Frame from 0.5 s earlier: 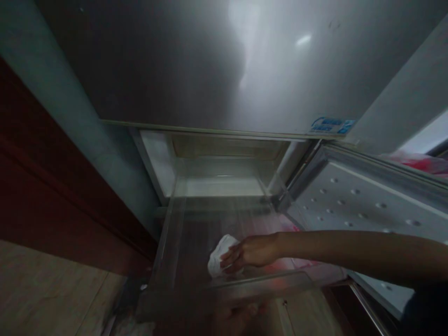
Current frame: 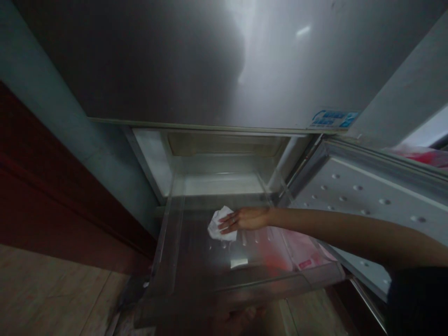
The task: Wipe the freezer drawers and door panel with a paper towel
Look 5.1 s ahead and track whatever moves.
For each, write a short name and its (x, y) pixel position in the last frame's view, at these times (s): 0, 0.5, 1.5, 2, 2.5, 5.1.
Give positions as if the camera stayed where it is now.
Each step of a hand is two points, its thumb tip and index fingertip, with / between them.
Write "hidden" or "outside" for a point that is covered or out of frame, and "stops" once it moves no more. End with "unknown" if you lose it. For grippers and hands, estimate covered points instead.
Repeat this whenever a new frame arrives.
white paper towel: (222, 224) (220, 183) (227, 224) (221, 183) (225, 227) (236, 221)
left hand: (252, 306)/(260, 301) (244, 304)/(259, 301) (237, 299)/(253, 295) (236, 299)/(247, 296) (234, 291)/(250, 291) unknown
right hand: (235, 227)/(221, 237) (230, 190)/(216, 188) (239, 229)/(227, 237) (230, 188)/(216, 186) (238, 234)/(220, 235) (248, 225)/(231, 229)

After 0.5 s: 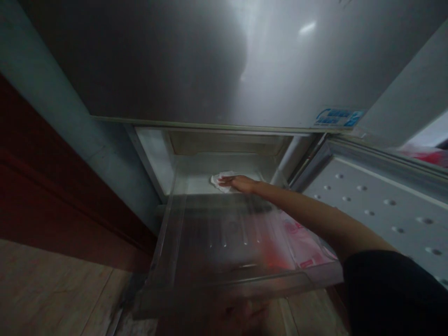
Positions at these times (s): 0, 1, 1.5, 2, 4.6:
white paper towel: (222, 182) (229, 223) (223, 182) (226, 226) (237, 220)
left hand: (245, 303)/(260, 300) (238, 298)/(254, 295) (237, 298)/(248, 295) (235, 289)/(251, 290) unknown
right hand: (231, 189)/(218, 187) (241, 228)/(228, 236) (231, 187)/(218, 186) (239, 233)/(221, 234) (249, 225)/(233, 228)

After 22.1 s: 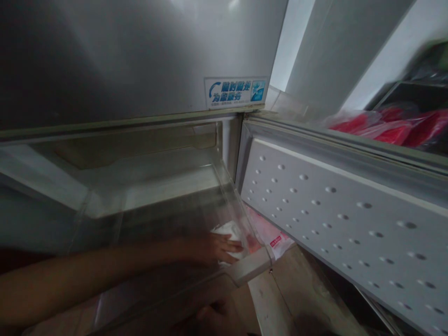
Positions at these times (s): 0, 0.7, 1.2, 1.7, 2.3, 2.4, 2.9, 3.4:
white paper towel: (229, 242) (214, 197) (229, 237) (233, 246) (224, 245) (222, 245) (212, 219) (220, 239)
left hand: (221, 258)/(237, 263) (206, 205)/(221, 206) (222, 240)/(240, 243) (232, 261)/(243, 269) unknown
right hand: (188, 314)/(185, 297) (186, 317)/(184, 299) (189, 315)/(186, 305) (190, 314)/(184, 306) (192, 315)/(184, 305) (192, 315)/(185, 308) (192, 315)/(182, 316) (191, 313)/(183, 313)

